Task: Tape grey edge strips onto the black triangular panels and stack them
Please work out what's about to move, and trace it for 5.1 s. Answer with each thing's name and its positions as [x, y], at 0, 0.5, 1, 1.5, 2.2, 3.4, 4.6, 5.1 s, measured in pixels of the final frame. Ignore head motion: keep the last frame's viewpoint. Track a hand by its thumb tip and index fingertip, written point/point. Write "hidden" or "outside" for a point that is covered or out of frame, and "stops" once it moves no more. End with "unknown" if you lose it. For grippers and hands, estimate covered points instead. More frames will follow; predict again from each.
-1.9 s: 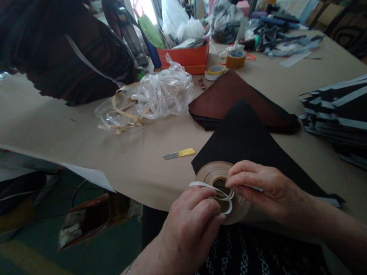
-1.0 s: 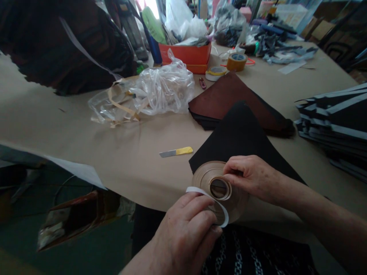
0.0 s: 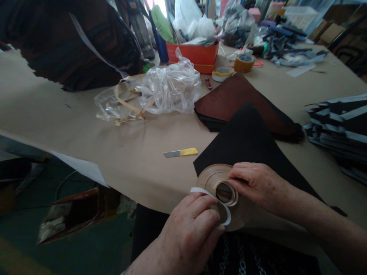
yellow-handled knife: [181, 153] [181, 153] [181, 153] [181, 153] [181, 153] [181, 153] hidden [149, 192]
white tape strip: [216, 198] [217, 196] [229, 220] [266, 223] [144, 194] [130, 221] [94, 185] [104, 189]
left hand: [218, 225]/[223, 227] [224, 225]/[232, 225] [225, 225]/[226, 228] [255, 227]/[250, 233] [136, 196]/[134, 210] [125, 220]/[127, 230] [79, 184]/[85, 198] [94, 191]/[98, 205]
right hand: [229, 181]/[230, 187] [236, 215]/[224, 221] [237, 216]/[243, 226] [282, 223]/[282, 225] [160, 169]/[159, 172] [140, 200]/[148, 208] [162, 197]/[165, 188] [145, 200]/[150, 211]

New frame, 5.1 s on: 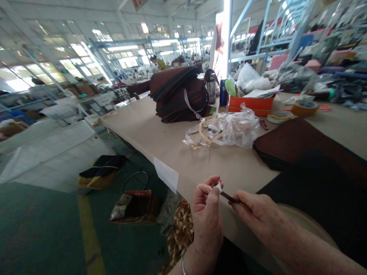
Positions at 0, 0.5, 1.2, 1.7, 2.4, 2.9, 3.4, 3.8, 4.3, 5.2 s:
yellow-handled knife: [234, 201] [230, 202] hidden hidden hidden outside hidden hidden hidden hidden
white tape strip: [219, 187] [218, 189] [193, 185] [182, 188] [181, 185] [181, 185] [182, 186] [182, 187] [182, 187] [180, 185]
left hand: [217, 186]/[214, 196] [216, 190]/[215, 202] [189, 186]/[188, 195] [176, 186]/[173, 190] [181, 180]/[178, 182] unknown

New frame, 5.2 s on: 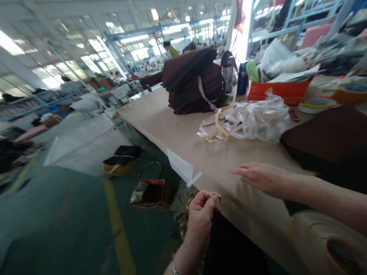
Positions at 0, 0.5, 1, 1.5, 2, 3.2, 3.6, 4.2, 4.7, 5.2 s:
large tan tape roll: [333, 246] [333, 246] [333, 246] [333, 246] [333, 246] [333, 246] [333, 246] [333, 246] [338, 260] [334, 259]
short white tape piece: [218, 199] [262, 215] [292, 221] [310, 214] [336, 215] [339, 228] [341, 231] [343, 233] [339, 232] [332, 233]
left hand: [217, 196]/[217, 202] [259, 211]/[256, 219] [295, 223]/[290, 231] [319, 227]/[307, 216] [331, 238]/[330, 221] [328, 231]/[331, 237] [325, 228]/[330, 237] [327, 229]/[329, 237] [329, 231]/[331, 238] [331, 237]/[325, 239]
right hand: [245, 178]/[232, 175] [271, 215]/[267, 215] [297, 230]/[297, 230] [319, 213]/[319, 218] [358, 213]/[358, 220] [358, 226]/[354, 232] [362, 235]/[360, 240] [362, 242]/[359, 246] [359, 247]/[353, 244] [349, 239]/[354, 250]

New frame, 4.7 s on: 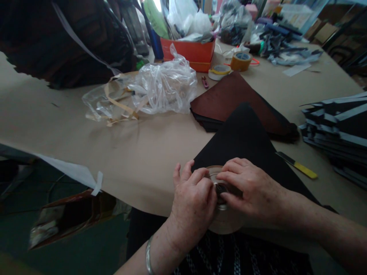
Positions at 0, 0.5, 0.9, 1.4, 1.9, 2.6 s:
short white tape piece: [217, 183] [214, 187] [219, 187] [225, 188] [220, 186] [216, 184]
left hand: [211, 187]/[213, 191] [212, 191]/[210, 194] [211, 190]/[212, 193] [204, 204]/[201, 194] [214, 211]/[215, 196] [215, 209]/[220, 204]
right hand: [225, 190]/[224, 188] [222, 186]/[225, 192] [221, 186]/[227, 194] [240, 182]/[234, 181] [232, 187]/[228, 188] [228, 184]/[221, 188]

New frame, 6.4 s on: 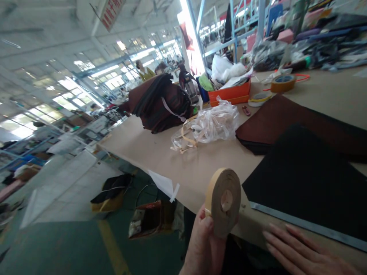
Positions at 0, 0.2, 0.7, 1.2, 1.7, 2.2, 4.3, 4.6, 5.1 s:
large tan tape roll: [224, 202] [226, 205] [232, 208] [242, 235] [237, 242] [242, 249] [275, 240] [269, 226] [262, 214]
left hand: [211, 218]/[219, 196] [216, 224]/[228, 203] [227, 228]/[236, 203] [208, 252]/[236, 219] [205, 248]/[230, 232] [216, 264]/[230, 240] [274, 272]/[277, 236] [275, 265]/[275, 231] [271, 250]/[266, 225]

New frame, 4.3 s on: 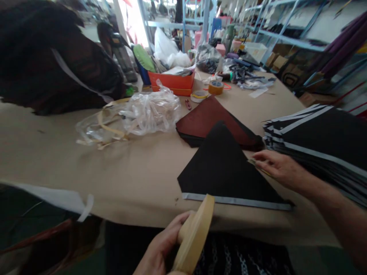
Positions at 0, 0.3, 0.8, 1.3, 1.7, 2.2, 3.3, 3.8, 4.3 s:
large tan tape roll: [194, 235] [190, 223] [186, 213] [187, 214] [187, 214] [184, 215] [174, 215] [189, 217] [188, 225]
yellow-handled knife: [259, 167] [261, 169] [259, 167] [207, 219] [206, 216] [204, 215] [264, 161] [252, 164] [252, 164]
left hand: outside/[196, 229] [190, 266]/[194, 227] [189, 250]/[189, 223] [191, 249]/[190, 219] [189, 249]/[188, 220] [186, 247]/[183, 215] [172, 242]/[174, 209] [192, 253]/[192, 229] [194, 259]/[194, 234]
right hand: [256, 164]/[253, 162] [261, 169]/[262, 170] [255, 176]/[254, 174] [225, 221]/[213, 222] [222, 219]/[212, 221] [217, 220]/[211, 224] [262, 163]/[261, 163] [240, 186]/[230, 182] [205, 213]/[193, 214]

